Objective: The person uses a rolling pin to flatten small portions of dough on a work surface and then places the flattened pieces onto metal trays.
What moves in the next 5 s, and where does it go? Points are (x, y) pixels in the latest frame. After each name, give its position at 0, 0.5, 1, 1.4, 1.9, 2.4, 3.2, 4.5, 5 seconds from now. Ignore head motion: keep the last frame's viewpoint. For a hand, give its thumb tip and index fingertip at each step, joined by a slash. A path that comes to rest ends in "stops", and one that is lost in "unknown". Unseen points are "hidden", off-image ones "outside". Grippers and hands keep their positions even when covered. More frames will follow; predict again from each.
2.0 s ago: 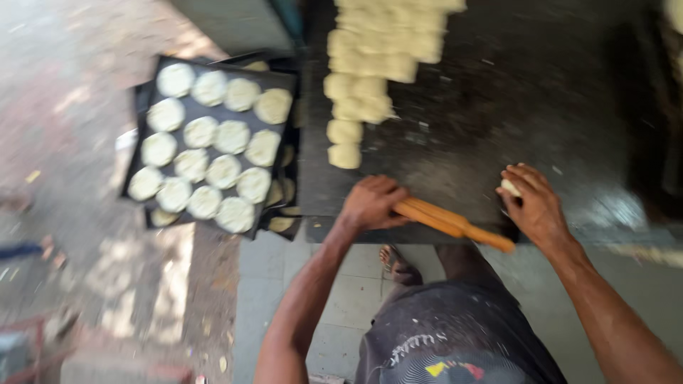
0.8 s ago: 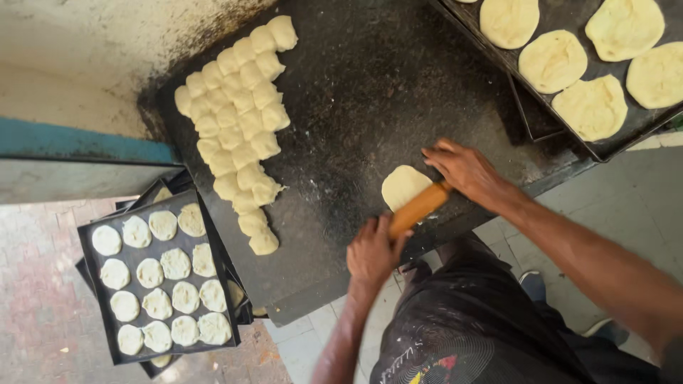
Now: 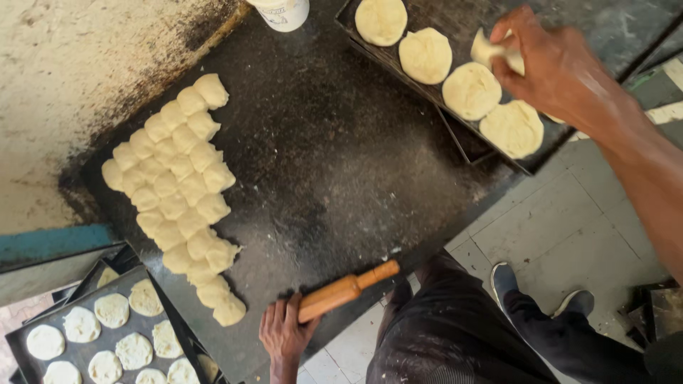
wooden rolling pin: (337, 293) (350, 289) (334, 292) (339, 305) (403, 312) (333, 197) (344, 287) (345, 277) (349, 297)
piece of dough: (491, 51) (477, 40) (463, 30) (455, 23) stops
piece of dough: (218, 176) (218, 176) (342, 170) (359, 216) (361, 222) (354, 215) (432, 200) outside outside
piece of dough: (211, 91) (211, 91) (211, 91) (211, 91) (211, 91) (211, 91) (211, 91) (340, 155) (363, 241)
left hand: (319, 310)/(297, 293) (320, 309)/(300, 291) (311, 313)/(290, 299) (318, 326)/(298, 308) (372, 328)/(357, 305) (309, 206)/(306, 210) (322, 304)/(303, 286) (324, 301)/(305, 282) (327, 314)/(308, 298)
right hand: (502, 68)/(502, 42) (307, 186)/(289, 174) (324, 181)/(301, 151) (355, 240)/(346, 228) (366, 277)/(350, 232) (341, 154)/(334, 144) (424, 181)/(412, 170) (326, 133)/(322, 115) (375, 242)/(366, 231)

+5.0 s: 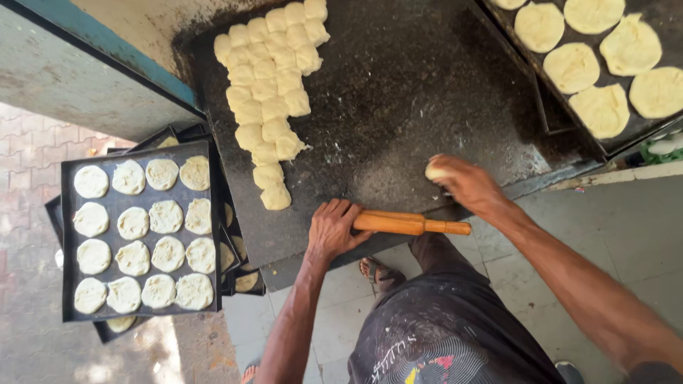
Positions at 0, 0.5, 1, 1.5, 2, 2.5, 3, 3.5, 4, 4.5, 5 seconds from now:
wooden rolling pin: (399, 223) (431, 179) (435, 164) (393, 205) (370, 215) (391, 191) (393, 195) (393, 215) (422, 169) (432, 160) (394, 200)
piece of dough: (438, 170) (446, 138) (446, 138) (463, 157) outside hidden hidden hidden hidden hidden hidden
piece of dough: (307, 60) (307, 60) (307, 60) (307, 60) (307, 60) (312, 22) (412, 94) (420, 175) (436, 114) (436, 114) (512, 119)
left hand: (371, 232)/(360, 209) (415, 195)/(404, 173) (421, 179)/(406, 159) (369, 213)/(358, 190) (348, 213)/(332, 191) (361, 204)/(348, 182) (365, 213)/(351, 194) (366, 226)/(353, 204) (410, 185)/(393, 165) (424, 172)/(402, 155) (372, 206)/(361, 182)
right hand: (443, 181)/(438, 168) (460, 168)/(459, 161) (456, 132)/(456, 116) (462, 155)/(458, 146) outside (334, 57)/(319, 30) (416, 104)/(408, 87) (436, 179)/(427, 156) (455, 149)/(449, 144) (445, 126)/(441, 112) (511, 125)/(505, 113)

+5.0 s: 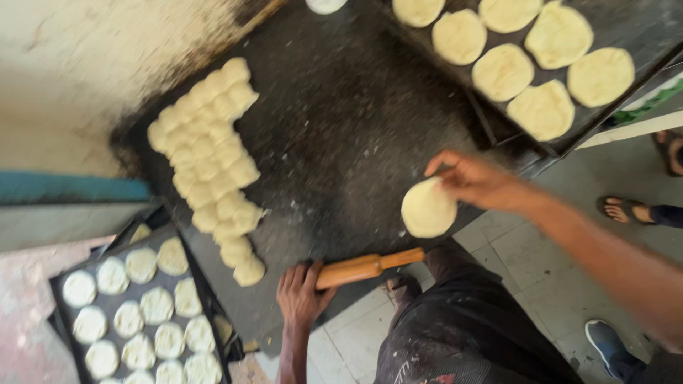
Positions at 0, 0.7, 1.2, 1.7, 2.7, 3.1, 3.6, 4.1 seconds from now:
wooden rolling pin: (357, 269) (360, 259) (359, 254) (380, 281) (384, 202) (388, 246) (353, 266) (375, 262)
piece of dough: (242, 96) (242, 96) (345, 156) (427, 206) (387, 197) (382, 198) (583, 4) hidden
left hand: (337, 280)/(320, 260) (336, 275)/(317, 256) (339, 276)/(318, 259) (352, 293)/(332, 275) (366, 210)/(355, 202) (363, 258)/(347, 237) (339, 278)/(317, 259) (346, 276)/(326, 257)
right hand: (443, 184)/(434, 172) (326, 118)/(310, 100) (345, 152)/(321, 132) (407, 214)/(403, 204) (393, 161)/(384, 150) (393, 193)/(391, 185) (583, 41)/(585, 13) (300, 93)/(287, 75)

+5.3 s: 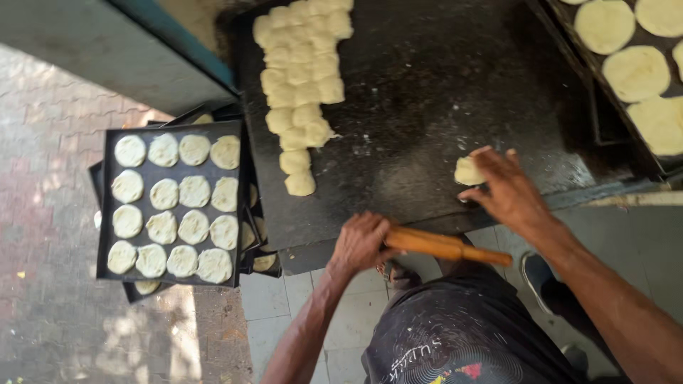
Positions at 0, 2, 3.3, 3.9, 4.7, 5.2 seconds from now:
wooden rolling pin: (433, 245) (415, 216) (421, 222) (471, 154) (423, 217) (376, 231)
piece of dough: (317, 132) (317, 132) (472, 165) (478, 153) (472, 168) hidden
left hand: (406, 250)/(395, 221) (392, 220)/(379, 194) (395, 235)/(383, 212) (449, 142)/(435, 139) (404, 222)/(393, 195) (370, 224)/(356, 202)
right hand: (459, 200)/(468, 157) (607, 80)/(618, 48) (470, 184)/(480, 149) (514, 114)/(509, 107) (482, 175)/(483, 166) unknown

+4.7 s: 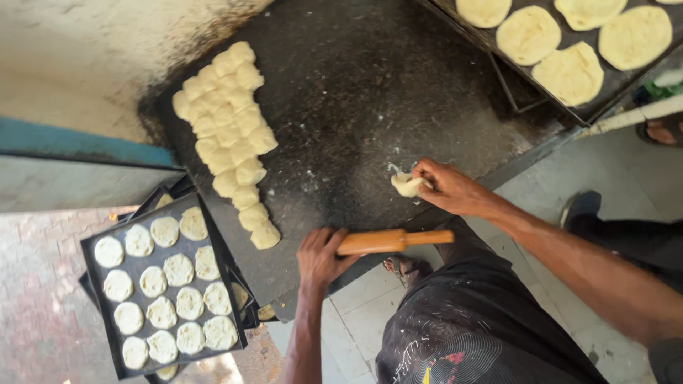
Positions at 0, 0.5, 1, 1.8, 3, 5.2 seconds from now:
wooden rolling pin: (380, 241) (344, 262) (371, 244) (355, 239) (382, 149) (354, 220)
piece of dough: (263, 140) (263, 140) (263, 140) (368, 138) (401, 167) hidden
piece of dough: (250, 172) (250, 172) (250, 172) (250, 172) (250, 172) (371, 114)
left hand: (363, 252)/(345, 229) (337, 257)/(318, 239) (348, 259)/(329, 238) (337, 251)/(319, 236) (361, 152)/(354, 158) (337, 240)/(317, 224)

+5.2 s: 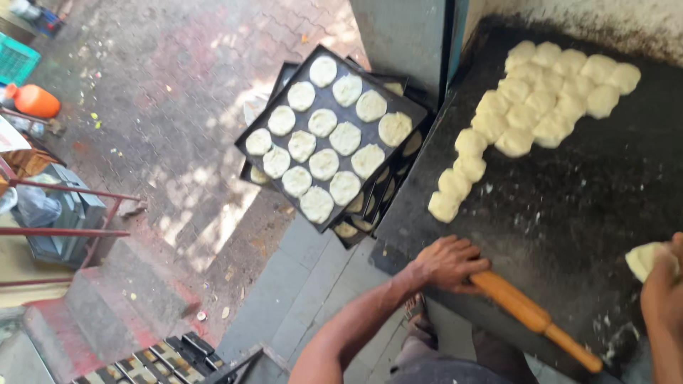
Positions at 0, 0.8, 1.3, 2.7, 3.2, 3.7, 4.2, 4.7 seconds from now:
wooden rolling pin: (521, 308) outside (643, 279) (530, 308) (560, 300) (534, 315) (571, 380) (676, 283)
piece of dough: (647, 261) (618, 308) (636, 308) hidden hidden hidden hidden hidden
piece of dough: (552, 129) (552, 129) (552, 129) (552, 129) (637, 144) (584, 269) (650, 314) (665, 315)
left hand: (481, 296)/(484, 267) (524, 350)/(545, 325) (625, 259)/(604, 248) (496, 292)/(507, 262) (515, 283)/(520, 254) (497, 296)/(504, 269) (527, 346)/(552, 324) (654, 262)/(621, 250)
right hand: (652, 250)/(653, 237) (567, 325)/(609, 296) outside unknown

